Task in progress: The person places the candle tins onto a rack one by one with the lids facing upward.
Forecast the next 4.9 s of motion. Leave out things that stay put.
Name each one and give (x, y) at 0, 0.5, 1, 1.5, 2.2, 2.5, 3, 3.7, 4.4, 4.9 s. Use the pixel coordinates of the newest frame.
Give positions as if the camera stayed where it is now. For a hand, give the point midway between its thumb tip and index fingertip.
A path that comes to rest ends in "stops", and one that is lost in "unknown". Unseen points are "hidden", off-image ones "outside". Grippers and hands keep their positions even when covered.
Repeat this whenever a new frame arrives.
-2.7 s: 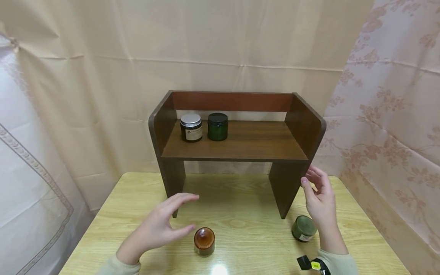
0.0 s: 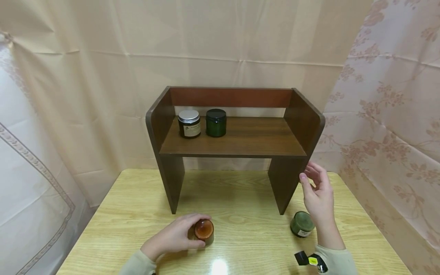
amber candle jar with silver lid: (203, 232) (204, 232) (204, 231) (202, 231) (200, 227) (199, 225) (199, 222) (198, 220) (197, 214) (194, 209)
left hand: (210, 231) (209, 231) (209, 231) (209, 232) (207, 229) (206, 227) (204, 225) (203, 222) (200, 216) (197, 211)

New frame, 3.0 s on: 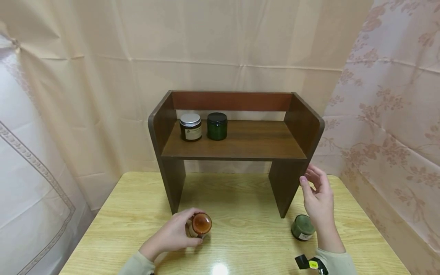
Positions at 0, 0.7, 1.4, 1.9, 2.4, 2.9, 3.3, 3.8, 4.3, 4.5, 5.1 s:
amber candle jar with silver lid: (200, 225) (199, 223) (198, 217) (195, 211) (193, 204) (198, 201) (199, 197) (201, 192) (206, 187) (206, 185) (207, 177)
left hand: (205, 228) (204, 225) (201, 219) (198, 213) (197, 205) (200, 202) (201, 199) (203, 193) (207, 187) (208, 184) (209, 178)

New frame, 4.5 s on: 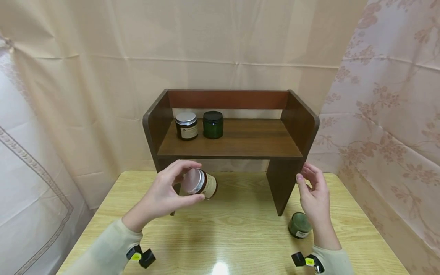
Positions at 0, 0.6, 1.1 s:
amber candle jar with silver lid: (201, 183) (202, 175) (206, 164)
left hand: (203, 182) (205, 176) (209, 164)

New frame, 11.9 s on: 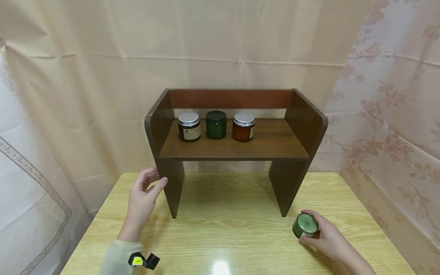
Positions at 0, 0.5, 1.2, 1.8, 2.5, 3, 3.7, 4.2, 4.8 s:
green candle jar with black lid: (305, 226) (305, 226) (306, 227) (305, 225) (295, 216) (291, 204) (287, 194) (281, 195) (281, 192)
right hand: (301, 226) (300, 226) (300, 229) (299, 228) (293, 218) (287, 206) (285, 195) (280, 196) (279, 191)

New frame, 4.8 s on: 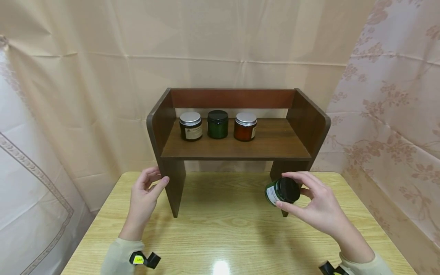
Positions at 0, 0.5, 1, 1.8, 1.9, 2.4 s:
green candle jar with black lid: (283, 192) (285, 188) (286, 175) (281, 144) (281, 139) (278, 128)
right hand: (281, 191) (283, 186) (283, 173) (278, 139) (278, 134) (274, 121)

